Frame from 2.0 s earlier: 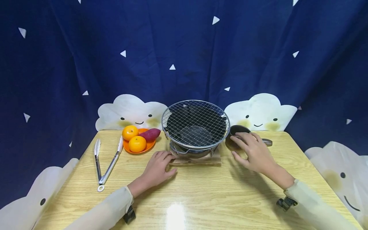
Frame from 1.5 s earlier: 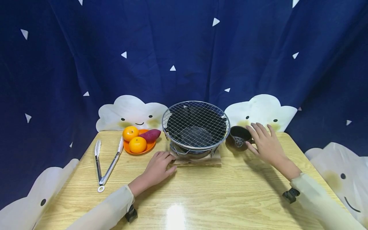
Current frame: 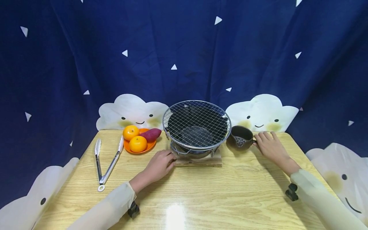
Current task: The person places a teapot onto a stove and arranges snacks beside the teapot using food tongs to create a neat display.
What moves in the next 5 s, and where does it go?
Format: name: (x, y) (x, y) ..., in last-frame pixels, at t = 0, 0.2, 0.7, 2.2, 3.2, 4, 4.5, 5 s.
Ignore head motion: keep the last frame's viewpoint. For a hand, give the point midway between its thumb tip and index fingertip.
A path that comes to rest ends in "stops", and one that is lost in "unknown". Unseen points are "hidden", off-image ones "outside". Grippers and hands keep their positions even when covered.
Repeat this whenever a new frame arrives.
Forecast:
dark brown side-handle teapot: (241, 138) (241, 138) (241, 138) (242, 137) (248, 122) (247, 104) (239, 93) (228, 88)
right hand: (258, 140) (258, 141) (258, 142) (260, 140) (268, 125) (268, 106) (260, 96) (250, 90)

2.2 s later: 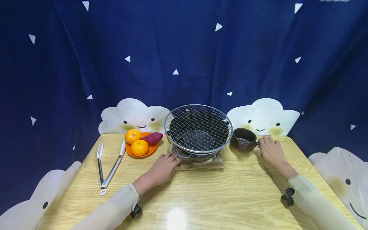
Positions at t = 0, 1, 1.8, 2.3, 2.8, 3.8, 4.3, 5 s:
dark brown side-handle teapot: (244, 141) (249, 126) (248, 108) (240, 98) (228, 92) (209, 93) (204, 97) (201, 102)
right hand: (262, 144) (269, 129) (269, 110) (261, 100) (251, 94) (231, 93) (225, 96) (221, 101)

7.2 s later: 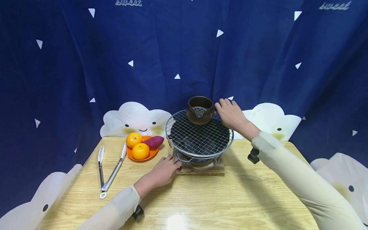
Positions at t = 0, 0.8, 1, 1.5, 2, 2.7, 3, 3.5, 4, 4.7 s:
left hand: (181, 168) (181, 168) (181, 168) (181, 168) (181, 168) (181, 168) (181, 169) (180, 169) (177, 166) (156, 150)
right hand: (220, 110) (219, 111) (219, 111) (219, 109) (220, 109) (233, 115) (237, 121) (238, 138) (232, 154) (223, 166)

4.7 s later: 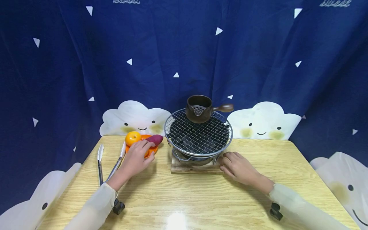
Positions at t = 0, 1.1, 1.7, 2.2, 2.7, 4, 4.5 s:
metal food tongs: (114, 169) (114, 169) (114, 169) (115, 168) (114, 167) (110, 154) (110, 153)
left hand: (155, 149) (124, 148) (118, 155) (114, 157) (112, 157) (106, 145) (108, 143)

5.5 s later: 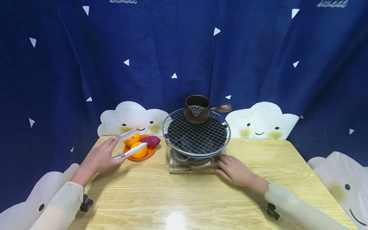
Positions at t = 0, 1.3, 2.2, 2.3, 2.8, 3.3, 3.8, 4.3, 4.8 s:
metal food tongs: (115, 157) (116, 160) (117, 160) (117, 160) (118, 159) (118, 159) (117, 155) (115, 149) (115, 144)
orange mandarin: (139, 151) (139, 151) (139, 151) (139, 151) (139, 150) (139, 150) (138, 144) (137, 137) (137, 132)
left hand: (125, 146) (127, 151) (128, 151) (129, 151) (129, 151) (129, 151) (128, 146) (125, 140) (126, 135)

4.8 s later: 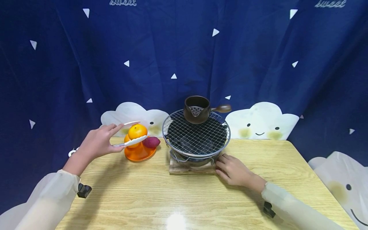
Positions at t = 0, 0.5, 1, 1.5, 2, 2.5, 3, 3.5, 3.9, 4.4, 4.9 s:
metal food tongs: (115, 145) (115, 141) (116, 137) (120, 131) (126, 130) (134, 128) (141, 127) (145, 127) (148, 127) (149, 127) (151, 129)
orange mandarin: (137, 133) (138, 127) (139, 123) (144, 117) (150, 115) (157, 114) (164, 115) (169, 115) (172, 116) (173, 118) (174, 119)
left hand: (126, 136) (126, 131) (127, 127) (131, 122) (136, 120) (144, 118) (151, 118) (156, 118) (160, 118) (161, 120) (163, 121)

